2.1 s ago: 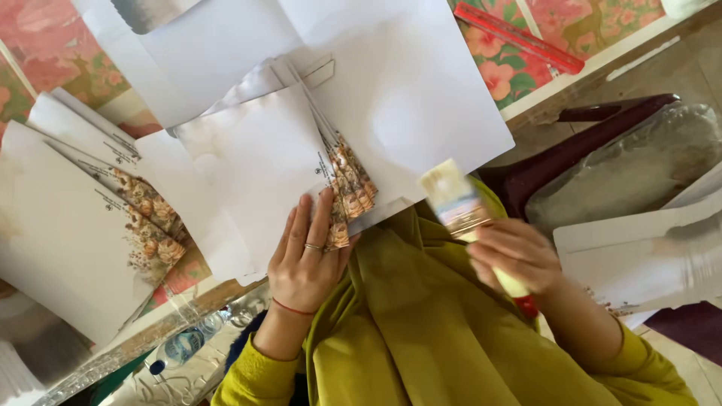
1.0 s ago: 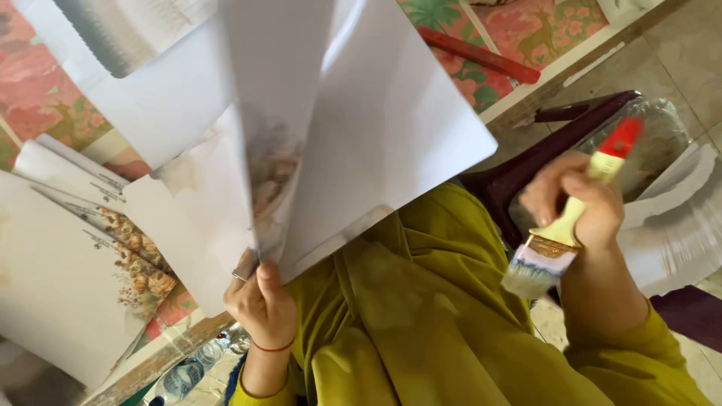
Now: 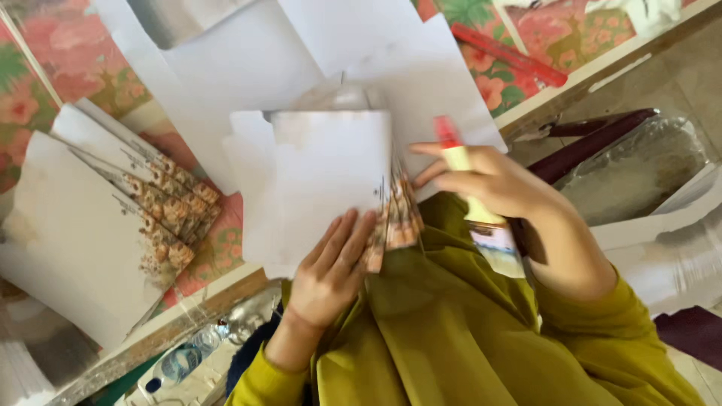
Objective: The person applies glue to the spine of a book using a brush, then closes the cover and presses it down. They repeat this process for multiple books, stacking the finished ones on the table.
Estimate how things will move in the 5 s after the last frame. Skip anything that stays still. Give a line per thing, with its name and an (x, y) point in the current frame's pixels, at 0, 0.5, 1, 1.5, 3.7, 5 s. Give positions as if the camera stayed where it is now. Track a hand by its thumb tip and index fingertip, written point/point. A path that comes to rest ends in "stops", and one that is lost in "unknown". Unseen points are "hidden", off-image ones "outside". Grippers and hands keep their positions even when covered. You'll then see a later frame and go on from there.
paintbrush with yellow and red handle: (478, 203) (620, 210) (576, 207) (495, 215) (482, 190) (517, 102)
bunch of folded floral covers: (327, 186) (312, 173) (298, 162) (298, 169) (332, 172) (103, 202)
white cover sheet with floral print: (417, 96) (434, 128) (427, 128) (436, 99) hidden hidden
left hand: (359, 253)/(372, 226) (365, 240)/(353, 252) (386, 232)/(366, 220) (410, 204)/(390, 196) (396, 240)/(394, 234) (276, 186)/(260, 152)
right hand: (438, 176)/(425, 166) (664, 169)/(645, 166) (603, 231)/(577, 211) (490, 222)/(490, 215) (438, 178)/(421, 159) (492, 60)/(449, 35)

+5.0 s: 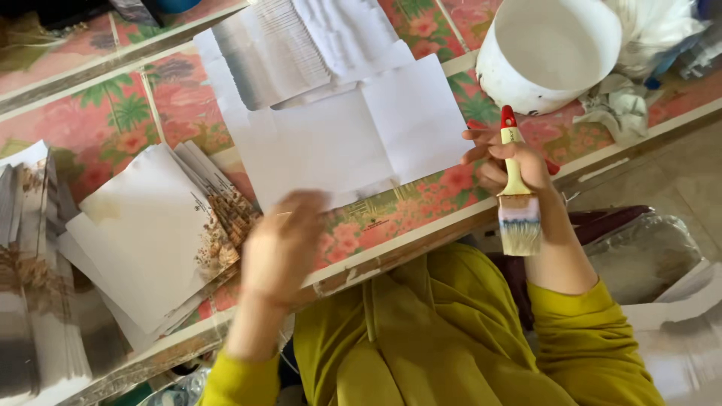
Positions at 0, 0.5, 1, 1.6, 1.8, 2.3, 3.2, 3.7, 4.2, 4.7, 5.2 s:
paintbrush with yellow and red handle: (516, 186) (538, 193) (690, 60) (605, 17) outside (637, 8) (643, 175) (515, 307) (490, 318) (557, 284) (485, 311)
white cover sheet with floral print: (361, 141) (361, 141) (361, 141) (361, 141) (361, 141) (361, 141) (371, 181) (394, 208) (395, 201) stops
left hand: (315, 226)/(311, 198) (340, 204)/(342, 196) (304, 64)/(294, 40) (301, 70)/(278, 48) (302, 70)/(279, 51) (309, 81)/(285, 64) (342, 148)/(318, 106) (416, 260)/(425, 224) stops
right hand: (496, 153)/(464, 132) (534, 156)/(516, 128) outside (582, 1)/(600, 30) outside outside/(627, 11) outside/(664, 169) (506, 315)/(501, 306) (488, 325)/(483, 318) (549, 287)/(547, 277) (482, 319)/(477, 310)

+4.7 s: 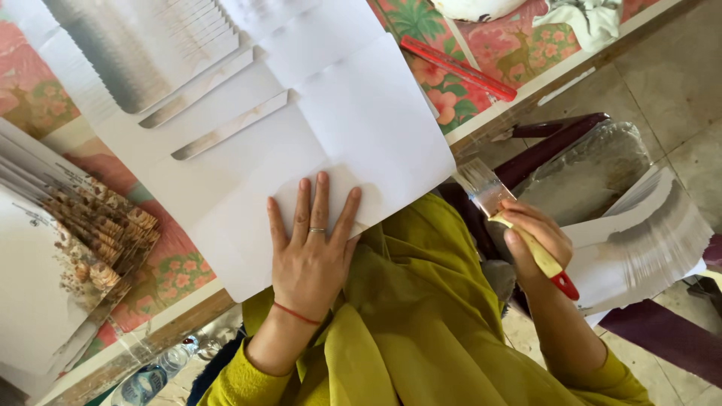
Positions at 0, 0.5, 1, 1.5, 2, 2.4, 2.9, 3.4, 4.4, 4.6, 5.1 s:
paintbrush with yellow and red handle: (513, 226) (438, 272) (480, 246) (539, 203) (381, 228) (377, 230) (363, 112) (602, 122) (470, 244) (507, 223) (452, 211)
white cover sheet with floral print: (316, 164) (316, 164) (316, 164) (334, 159) (281, 185) (273, 188) (273, 192) (202, 182) (228, 209) (229, 209) (236, 210)
white cover sheet with floral print: (280, 73) (280, 73) (280, 73) (280, 73) (280, 73) (280, 73) (280, 73) (312, 121) (346, 142) (346, 142) (362, 150)
left hand: (357, 229)/(360, 189) (359, 228)/(354, 189) (359, 228)/(354, 188) (356, 242)/(344, 191) (308, 231)/(314, 199) (271, 228)/(245, 198) (330, 235)/(338, 196) (328, 212)/(296, 182) (342, 240)/(320, 233) (341, 239)/(319, 235) (348, 253)/(324, 239)
right hand: (505, 230)/(503, 218) (436, 281)/(429, 274) (476, 249)/(471, 244) (517, 171)/(501, 168) (350, 210)/(334, 167) (347, 210)/(325, 166) (302, 96)/(298, 105) (672, 137)/(645, 95) (463, 255)/(461, 243) (500, 233)/(498, 222) (426, 160)/(412, 126)

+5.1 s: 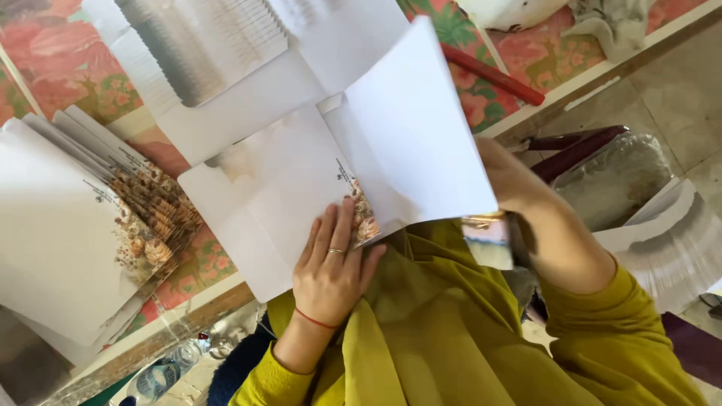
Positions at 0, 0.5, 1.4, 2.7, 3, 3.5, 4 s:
paintbrush with yellow and red handle: (483, 209) (401, 213) (474, 247) (465, 222) (421, 204) (398, 218) (393, 212)
white cover sheet with floral print: (280, 197) (236, 181) (269, 182) (269, 196) (267, 191) (222, 210) (273, 179)
white cover sheet with floral print: (400, 147) (321, 178) hidden hidden hidden hidden hidden
white cover sheet with floral print: (316, 62) (316, 62) (316, 62) (398, 136) (321, 146) (305, 188) (336, 144)
left hand: (384, 242)/(360, 229) (313, 287)/(286, 272) (381, 228)/(351, 226) (380, 237)/(356, 227) (361, 230)/(356, 226) (257, 266)/(256, 242) (334, 262)/(318, 231)
right hand: (460, 158)/(446, 127) (378, 204)/(368, 156) (474, 260)/(470, 255) (409, 186)/(406, 177) (393, 194)/(371, 154) (385, 209)/(373, 164) (385, 213)/(371, 161)

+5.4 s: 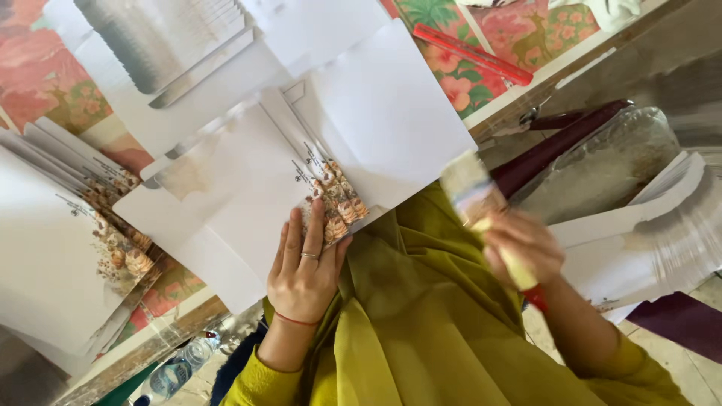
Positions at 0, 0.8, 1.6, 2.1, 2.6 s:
paintbrush with yellow and red handle: (494, 231) (529, 189) (438, 207) (581, 167) (487, 216)
white cover sheet with floral print: (237, 203) (254, 201) (268, 205) (208, 172) (245, 194)
white cover sheet with floral print: (367, 130) (394, 124) (321, 158) hidden hidden
white cover sheet with floral print: (288, 56) (288, 56) (288, 56) (341, 89) (376, 111)
left hand: (350, 231)/(331, 223) (352, 238)/(338, 235) (357, 247)/(357, 236) (322, 199)/(307, 178) (359, 227)/(333, 218)
right hand: (483, 245)/(482, 239) (515, 142)/(492, 148) (396, 191)/(395, 182) (620, 185)/(593, 165) (480, 234)/(476, 226)

